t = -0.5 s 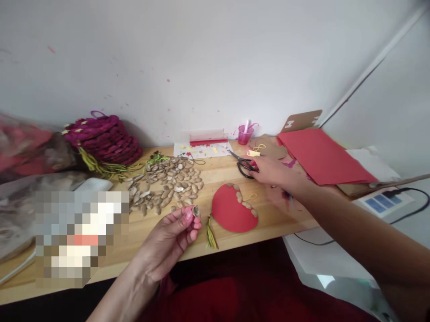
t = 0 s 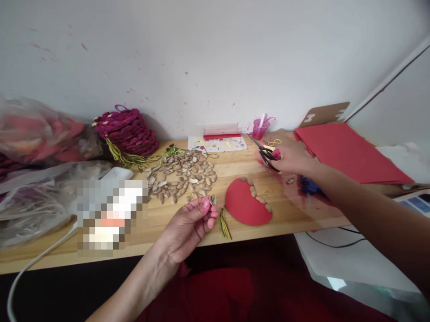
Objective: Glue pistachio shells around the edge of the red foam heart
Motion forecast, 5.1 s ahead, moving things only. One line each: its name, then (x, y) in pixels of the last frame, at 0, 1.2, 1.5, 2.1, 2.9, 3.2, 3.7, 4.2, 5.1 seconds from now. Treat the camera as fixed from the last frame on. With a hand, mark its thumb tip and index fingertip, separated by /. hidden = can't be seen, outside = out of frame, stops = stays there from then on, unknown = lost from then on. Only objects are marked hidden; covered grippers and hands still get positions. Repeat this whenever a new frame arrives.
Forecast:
black scissors: (265, 153) (249, 207) (248, 206) (248, 202) (248, 201) (247, 200) (247, 199) (248, 198) (270, 154)
pistachio shell: (212, 199) (226, 212) (226, 212) (225, 208) (226, 210) (227, 210) (227, 211) (227, 210) (224, 206)
left hand: (213, 203)/(208, 205) (228, 212)/(225, 217) (228, 213)/(225, 217) (226, 213)/(222, 214) (228, 212)/(224, 211) (229, 212)/(226, 213) (229, 212)/(226, 212) (230, 211)/(225, 212) (226, 209)/(220, 207)
right hand: (261, 161)/(277, 167) (251, 214)/(258, 206) (252, 215)/(260, 207) (253, 209)/(264, 204) (252, 212)/(262, 203) (254, 208)/(261, 202) (257, 208)/(265, 203) (259, 207)/(266, 203) (268, 160)/(273, 162)

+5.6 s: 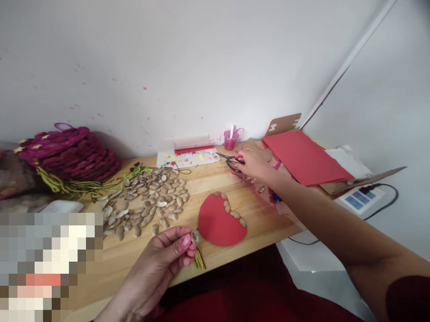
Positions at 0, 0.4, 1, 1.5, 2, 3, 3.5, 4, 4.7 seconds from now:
blue hot glue gun: (274, 196) (274, 196) (283, 194) (318, 219) (282, 253) (275, 262) (273, 259) (269, 257) (269, 263)
pistachio shell: (195, 236) (197, 239) (210, 237) (219, 234) (218, 241) (217, 247) (216, 246) (214, 246) (209, 241)
left hand: (195, 238)/(192, 235) (199, 241)/(194, 237) (212, 238)/(206, 235) (221, 236)/(216, 233) (218, 242)/(214, 241) (218, 247)/(213, 244) (217, 246)/(212, 243) (216, 246)/(211, 243) (211, 244)/(207, 240)
right hand: (234, 167)/(234, 160) (241, 164)/(240, 161) (291, 200)/(284, 180) (296, 219)/(287, 215) (272, 266)/(267, 276) (267, 280)/(265, 288) (264, 273)/(265, 286) (263, 274)/(265, 287) (263, 282)/(261, 285)

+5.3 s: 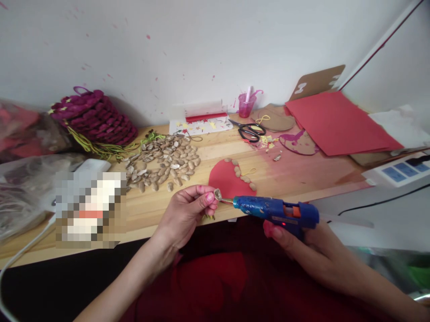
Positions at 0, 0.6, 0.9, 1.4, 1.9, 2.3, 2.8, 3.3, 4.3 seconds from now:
blue hot glue gun: (277, 212) (278, 211) (277, 205) (293, 175) (287, 180) stops
pistachio shell: (218, 194) (219, 194) (220, 193) (244, 194) (247, 196) stops
left hand: (218, 195)/(215, 194) (220, 196)/(216, 195) (221, 195)/(217, 194) (240, 193)/(243, 195) (244, 194)/(246, 198) (249, 194)/(247, 196) stops
right hand: (270, 230)/(271, 236) (270, 228)/(271, 236) (270, 221)/(268, 227) (285, 180)/(275, 184) (282, 187)/(268, 189) (285, 187)/(272, 189) stops

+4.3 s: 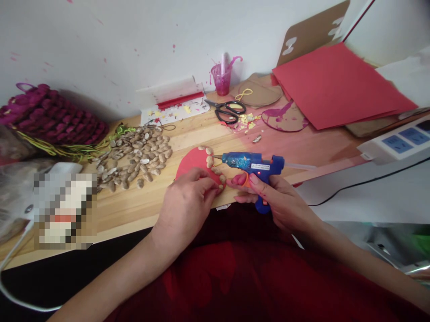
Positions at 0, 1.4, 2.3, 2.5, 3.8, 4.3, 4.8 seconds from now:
blue hot glue gun: (257, 166) (244, 175) (265, 166) (265, 162) hidden (267, 138) (263, 136)
left hand: (216, 187)/(219, 189) (213, 189)/(217, 191) (198, 205)/(225, 188) (200, 205)/(224, 188) (211, 202)/(220, 185) stops
right hand: (248, 175)/(239, 175) (234, 187)/(226, 190) (256, 169)/(250, 177) (255, 167)/(249, 175) unknown

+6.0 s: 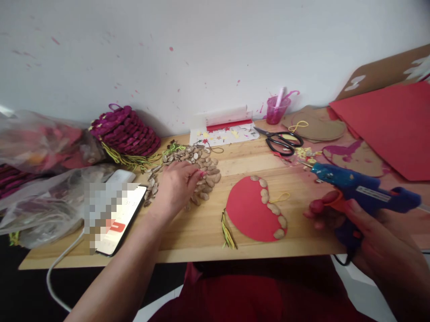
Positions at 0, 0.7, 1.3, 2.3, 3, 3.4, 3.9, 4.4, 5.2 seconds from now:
blue hot glue gun: (359, 190) (361, 191) (352, 193) (324, 180) (317, 179) (318, 178) (320, 180) (334, 185) (346, 205)
pistachio shell: hidden (197, 183) (203, 186) hidden (246, 180) (243, 180) hidden hidden (259, 173)
left hand: (203, 173)/(203, 177) (209, 180)/(211, 181) (212, 185)/(211, 186) (248, 183)/(247, 185) (246, 183)/(250, 178) (250, 178)/(253, 179) (250, 182)/(252, 185) (252, 178)/(251, 177) (260, 175)/(254, 175)
right hand: (339, 200)/(327, 200) (339, 201)/(328, 199) (335, 202)/(321, 203) (318, 184)/(306, 194) (312, 184)/(300, 192) (312, 183)/(302, 191) (312, 185)/(300, 193) (326, 193)/(307, 198) (333, 218)/(326, 247)

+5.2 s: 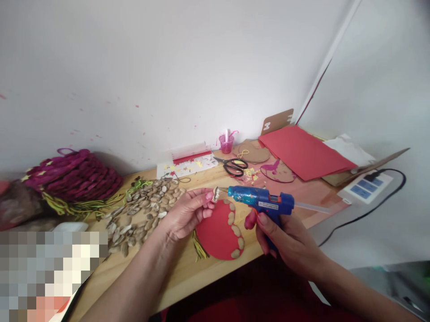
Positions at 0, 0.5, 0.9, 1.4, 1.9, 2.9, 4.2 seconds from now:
blue hot glue gun: (263, 203) (262, 204) (263, 203) (264, 202) (264, 203) (267, 212) (262, 216)
right hand: (257, 213)/(262, 236) (256, 215)/(259, 235) (256, 213)/(251, 230) (256, 213)/(252, 230) (257, 215)/(251, 232) (258, 222)/(264, 248) (255, 228)/(255, 246)

